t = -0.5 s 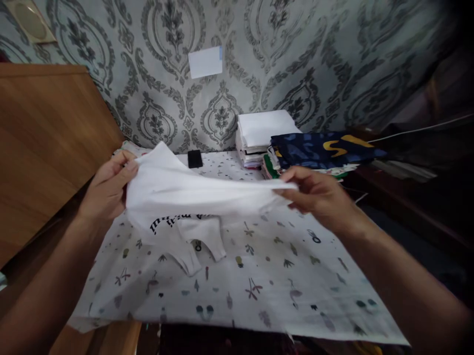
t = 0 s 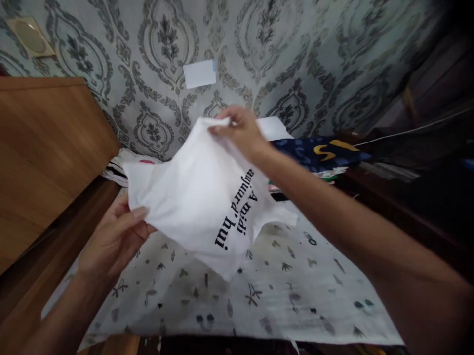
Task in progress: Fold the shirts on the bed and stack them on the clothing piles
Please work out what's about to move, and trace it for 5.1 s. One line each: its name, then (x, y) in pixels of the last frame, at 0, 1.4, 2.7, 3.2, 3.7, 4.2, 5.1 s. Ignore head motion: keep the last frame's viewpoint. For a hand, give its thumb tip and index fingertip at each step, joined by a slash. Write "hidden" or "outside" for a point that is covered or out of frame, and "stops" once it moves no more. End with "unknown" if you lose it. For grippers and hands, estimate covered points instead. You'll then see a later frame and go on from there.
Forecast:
white tank top with black lettering: (207, 197) (200, 205) (199, 231) (199, 232) (198, 229) (204, 226) (203, 223)
left hand: (154, 206)/(148, 192) (138, 167)/(137, 161) (147, 246)/(148, 247) (171, 196)/(166, 194) (161, 192)/(159, 190) (191, 224)/(189, 209) (225, 279)/(232, 253)
right hand: (215, 131)/(217, 126) (272, 190)/(260, 184) (271, 237)/(264, 242) (218, 189)/(216, 188) (217, 186)/(214, 182) (250, 194)/(248, 190) (264, 236)/(273, 240)

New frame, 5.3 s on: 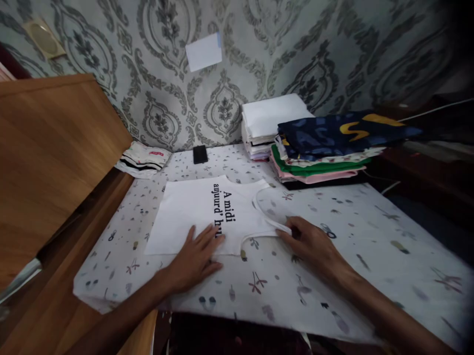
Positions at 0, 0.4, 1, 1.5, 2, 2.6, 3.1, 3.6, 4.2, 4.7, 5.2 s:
white tank top with black lettering: (206, 214) (206, 213) (202, 214) (191, 218) (189, 217) (192, 215) (195, 213) (189, 213) (191, 214) (193, 216) (194, 217)
left hand: (219, 263)/(225, 236) (165, 252)/(171, 254) (267, 186)/(271, 181) (213, 175)/(210, 175) (196, 188)/(199, 184) (220, 182)/(221, 184) (223, 182)/(225, 179) (222, 219)/(224, 203) (214, 203)/(208, 190) (184, 184)/(186, 177) (171, 185)/(174, 184)
right hand: (279, 229)/(290, 236) (277, 224)/(291, 231) (272, 218)/(282, 225) (206, 222)/(211, 221) (198, 234)/(196, 233) (215, 243)/(213, 242) (235, 246)/(224, 241) (227, 238)/(225, 242) (205, 246)/(200, 227) (226, 190)/(221, 187) (224, 182)/(223, 178)

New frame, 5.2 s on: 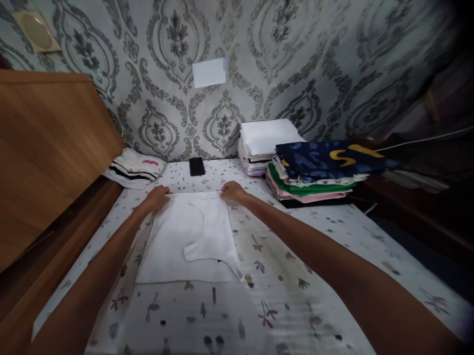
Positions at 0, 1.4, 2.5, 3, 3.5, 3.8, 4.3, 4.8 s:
white tank top with black lettering: (191, 235) (194, 248) (194, 250) (189, 257) (184, 251) (183, 251) (189, 254) (188, 257)
left hand: (167, 198)/(169, 197) (189, 244)/(187, 225) (175, 258)/(186, 255) (146, 283)/(149, 286) (170, 237)/(172, 222) (158, 234)/(158, 220) (152, 278)/(153, 276) (134, 255)/(146, 253)
right hand: (223, 197)/(222, 193) (213, 217)/(224, 215) (246, 280)/(236, 276) (239, 287)/(234, 282) (203, 244)/(204, 226) (205, 243)/(206, 224) (227, 278)/(228, 276) (231, 274)/(229, 278)

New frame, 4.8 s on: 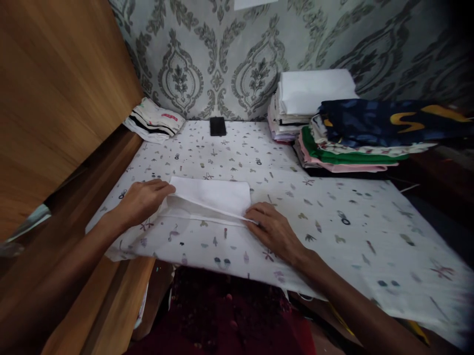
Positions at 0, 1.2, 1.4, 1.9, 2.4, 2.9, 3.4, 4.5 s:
white tank top with black lettering: (209, 200) (218, 175) (226, 156) (227, 194) stops
left hand: (162, 191)/(172, 192) (158, 149)/(149, 150) (167, 162)/(162, 164) (186, 202)/(184, 206) (209, 194)/(210, 180) (211, 190)/(203, 174) (233, 203)/(224, 179) (213, 197)/(217, 186)
right hand: (247, 219)/(245, 222) (297, 164)/(285, 166) (297, 172)/(281, 170) (274, 208)/(263, 205) (253, 176)/(252, 177) (255, 179)/(262, 182) (263, 183)/(267, 188) (255, 178)/(251, 178)

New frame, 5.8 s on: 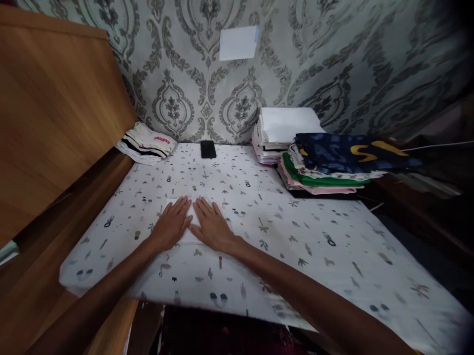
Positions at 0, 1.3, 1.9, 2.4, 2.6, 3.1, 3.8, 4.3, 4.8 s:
white tank top with black lettering: (191, 217) (334, 151) (336, 149) (340, 149) stops
white shirt with colorful graffiti print: (154, 138) (154, 138) (154, 138) (154, 138) (154, 138) (156, 138) (157, 139) (192, 179) (220, 223)
left hand: (190, 216)/(192, 201) (378, 124)/(351, 122) (331, 134)/(335, 124) (172, 149)/(174, 146) (150, 144)/(153, 143) (146, 134)/(147, 135) (151, 135)/(151, 135) (211, 200)/(223, 192) (174, 221)/(182, 212)
right hand: (188, 224)/(190, 204) (399, 146)/(412, 131) (348, 143)/(347, 133) unknown

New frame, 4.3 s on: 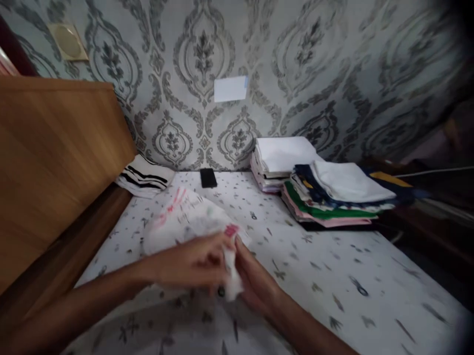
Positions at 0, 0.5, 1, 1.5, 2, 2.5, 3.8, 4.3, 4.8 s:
white shirt with colorful graffiti print: (194, 225) (230, 276) (213, 266) (277, 252) (228, 293) (222, 275) hidden (224, 263) (224, 264)
left hand: (220, 265)/(232, 248) (175, 275)/(183, 260) (150, 245)/(155, 241) unknown
right hand: (231, 237)/(210, 245) (290, 307)/(277, 307) outside unknown

